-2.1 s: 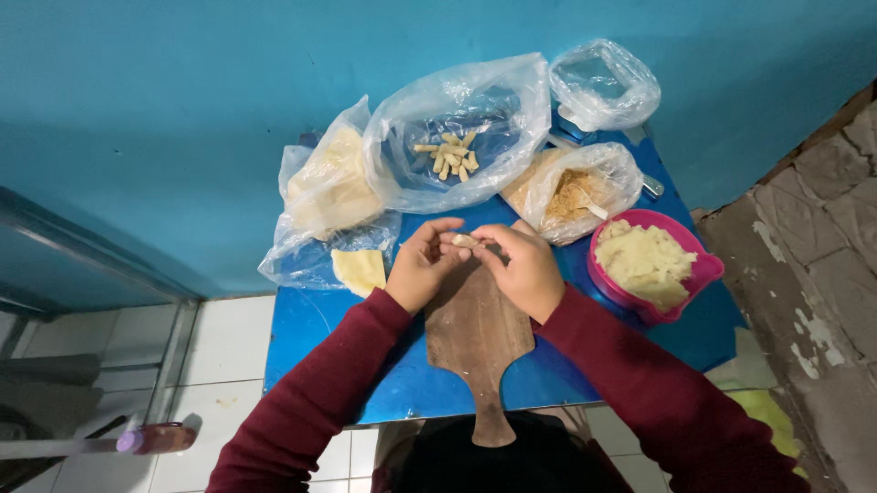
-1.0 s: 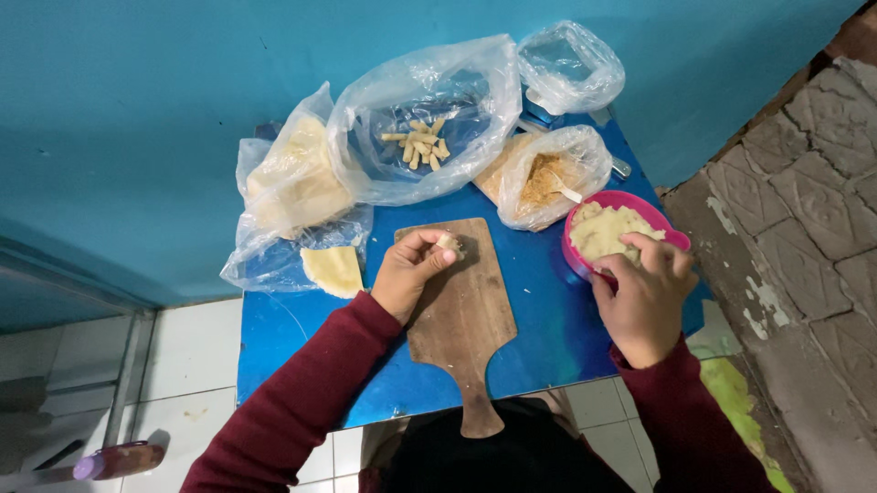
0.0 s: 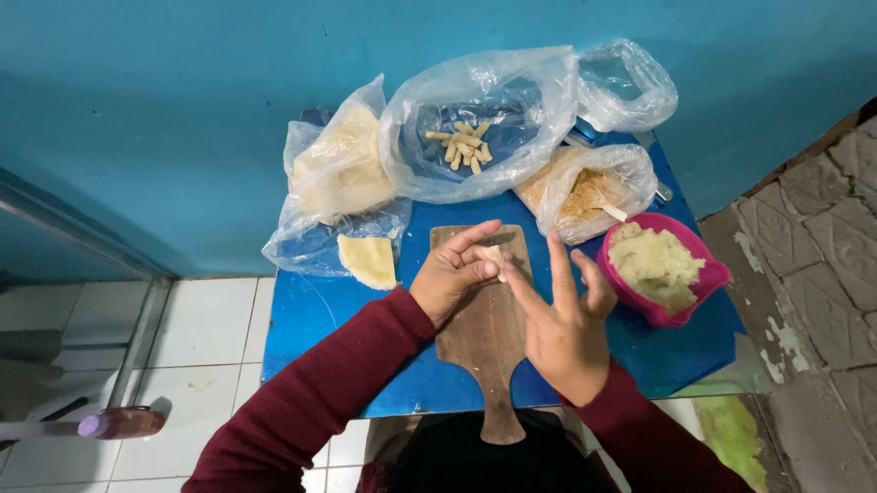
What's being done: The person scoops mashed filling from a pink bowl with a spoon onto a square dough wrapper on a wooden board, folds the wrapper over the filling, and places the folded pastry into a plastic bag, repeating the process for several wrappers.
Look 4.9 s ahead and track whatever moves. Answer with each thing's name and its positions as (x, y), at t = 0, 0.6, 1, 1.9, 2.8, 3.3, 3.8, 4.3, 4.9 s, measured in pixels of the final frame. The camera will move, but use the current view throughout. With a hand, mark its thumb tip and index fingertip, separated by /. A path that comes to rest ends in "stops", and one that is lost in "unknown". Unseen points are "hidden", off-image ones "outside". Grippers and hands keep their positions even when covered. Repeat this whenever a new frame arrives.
small rolled pastry: (493, 259) (495, 266) (499, 267) (500, 273) (462, 146) (470, 164) stops
stack of dough wrappers: (367, 259) (367, 259) (367, 259) (367, 259) (367, 259) (394, 263) (429, 241) (463, 227) (472, 238)
left hand: (492, 266)/(499, 224) (501, 279)/(511, 238) (499, 280)/(510, 239) (500, 278)/(510, 237) (517, 130)/(518, 97) (400, 252)/(403, 223) (418, 242)/(414, 239) (427, 209)/(462, 221) (465, 245)/(473, 231)
right hand: (537, 306)/(506, 268) (537, 304)/(504, 268) (544, 308)/(510, 281) (548, 314)/(516, 293) (591, 333)/(573, 312) (577, 330)/(556, 312) (521, 303)/(507, 282) (471, 239)/(472, 229) (491, 225)/(484, 229)

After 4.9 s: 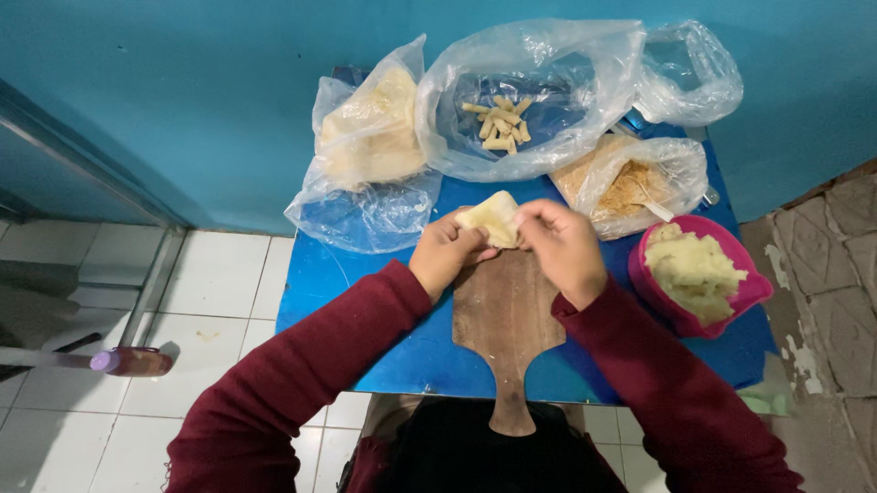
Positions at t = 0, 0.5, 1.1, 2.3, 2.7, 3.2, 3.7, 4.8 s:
stack of dough wrappers: (491, 220) (452, 189) (461, 189) (453, 190) (464, 193) (499, 220) (483, 216) (455, 200)
thin dough wrapper: hidden (549, 178) (500, 241) (504, 235) stops
thin dough wrapper: hidden hidden hidden hidden hidden hidden (558, 210) (504, 252)
left hand: (485, 228)/(494, 213) (436, 207)/(441, 182) (450, 210)/(456, 189) (439, 205)/(446, 195) (448, 210)/(461, 196) (500, 242)/(508, 216) (468, 217)/(476, 212) (445, 202)/(454, 194)
right hand: (516, 210)/(507, 213) (558, 191)/(558, 190) (488, 265)/(510, 239) (514, 266)/(510, 257) (507, 275)/(518, 255) (509, 245)/(520, 229) (592, 200)/(586, 198) (513, 274)/(518, 265)

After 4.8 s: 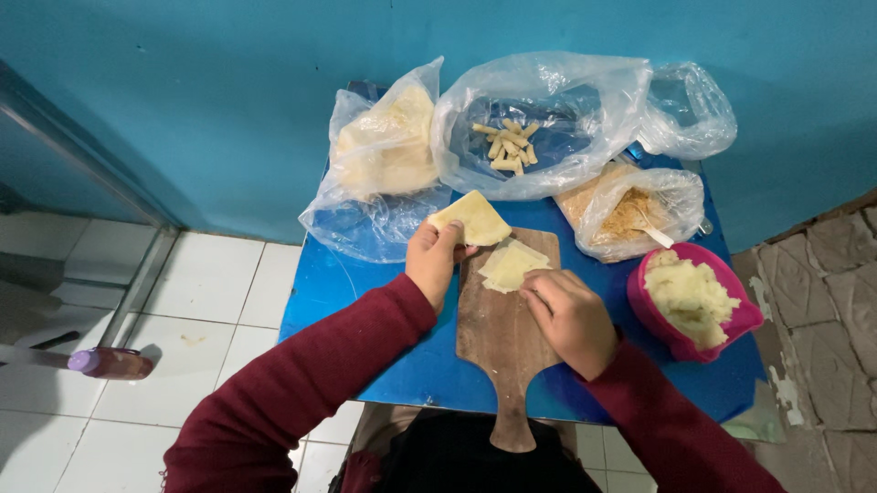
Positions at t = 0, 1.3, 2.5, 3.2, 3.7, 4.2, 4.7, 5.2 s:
stack of dough wrappers: (470, 220) (516, 250) (523, 262) (509, 346) (453, 318) (455, 321) (475, 321) (490, 327)
thin dough wrapper: hidden hidden (546, 263) (547, 332) (583, 293) (523, 299) (532, 299) (532, 299)
left hand: (457, 222)/(465, 214) (511, 267)/(523, 254) (525, 283)/(526, 254) (496, 341)/(501, 332) (425, 336)/(433, 313) (426, 336)/(431, 312) (454, 334)/(458, 313) (481, 346)/(487, 319)
right hand: (523, 295)/(529, 286) (528, 283)/(534, 269) (549, 267)/(544, 264) (582, 327)/(576, 321) (614, 287)/(605, 280) (519, 326)/(520, 317) (523, 353)/(533, 325) (512, 346)/(512, 334)

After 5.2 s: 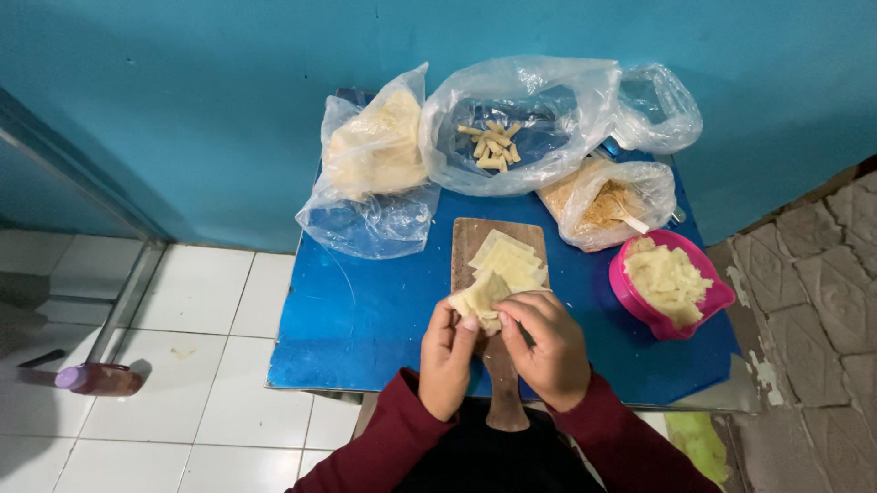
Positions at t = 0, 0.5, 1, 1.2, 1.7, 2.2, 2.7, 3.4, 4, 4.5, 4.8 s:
stack of dough wrappers: (480, 300) (493, 305) (497, 308) (494, 309) (493, 311) (497, 310) (505, 327) (465, 321) (469, 324) stops
thin dough wrapper: hidden hidden hidden hidden hidden hidden (513, 301) (552, 274) (518, 287) stops
left hand: (472, 319)/(477, 295) (501, 331)/(498, 306) (506, 332)/(501, 306) (503, 333)/(499, 306) (497, 328)/(494, 299) (498, 327)/(499, 313) (495, 331)/(496, 324) (444, 326)/(450, 313) stops
right hand: (500, 314)/(499, 303) (509, 325)/(517, 308) (517, 324)/(521, 313) (520, 323)/(520, 314) (521, 312)/(518, 311) (501, 342)/(519, 316) (545, 314)/(528, 301) (570, 271)/(579, 241) (529, 315)/(502, 286) (534, 300)/(527, 265) (520, 320)/(512, 277)

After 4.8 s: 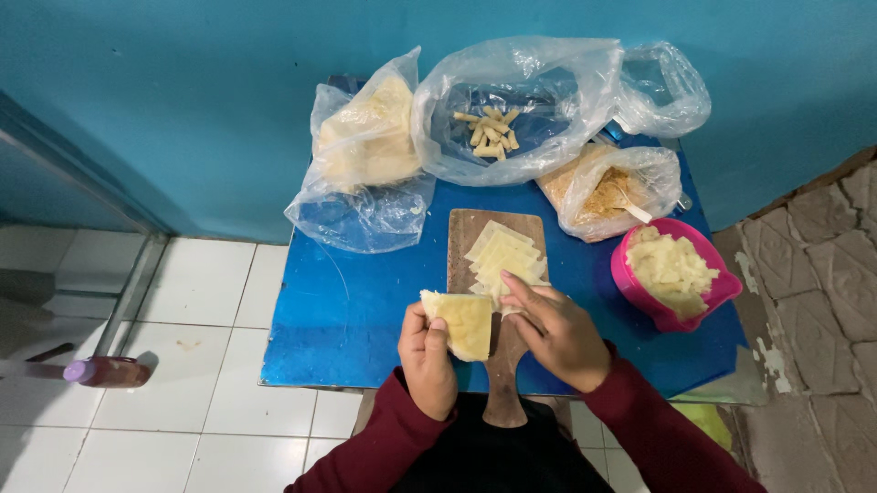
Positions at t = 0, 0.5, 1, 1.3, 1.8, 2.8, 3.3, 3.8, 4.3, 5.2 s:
stack of dough wrappers: (462, 322) (456, 314) (456, 314) (442, 304) (448, 303) (479, 301) (480, 310) (482, 303) (465, 309) (373, 220)
thin dough wrapper: hidden hidden hidden hidden hidden hidden hidden hidden (527, 295) (505, 317)
left hand: (438, 322)/(446, 309) (434, 320)/(438, 304) (435, 320)/(438, 303) (422, 322)/(420, 299) (426, 318)/(424, 294) (483, 321)/(482, 312) (487, 322)/(478, 308) (498, 325)/(484, 302) (457, 322)/(450, 299) (482, 313)/(510, 298)
right hand: (512, 315)/(502, 270) (537, 303)/(541, 262) (544, 302)/(545, 262) (501, 314)/(500, 301) (497, 319)/(503, 301) (504, 311)/(507, 303) (507, 317)/(502, 317) (506, 319)/(503, 310) (566, 283)/(555, 277) (526, 346)/(522, 337)

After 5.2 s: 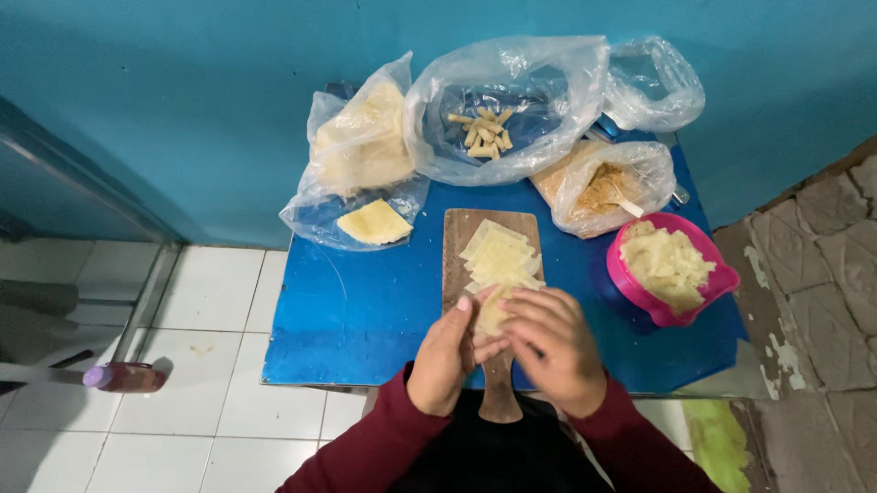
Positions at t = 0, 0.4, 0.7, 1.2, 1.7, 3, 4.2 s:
thin dough wrapper: (495, 311) (511, 323) (508, 316) (508, 304) (539, 279) stops
left hand: (467, 306)/(495, 291) (496, 324)/(508, 304) (498, 320)/(490, 302) (499, 312)/(489, 298) (526, 338)/(508, 301) (571, 292)/(556, 208) (540, 243)/(521, 191)
right hand: (510, 337)/(506, 329) (533, 319)/(538, 278) (528, 317)/(536, 284) (526, 297)/(534, 263) (649, 297)/(685, 264) (675, 216)/(709, 187) (608, 211)/(551, 189)

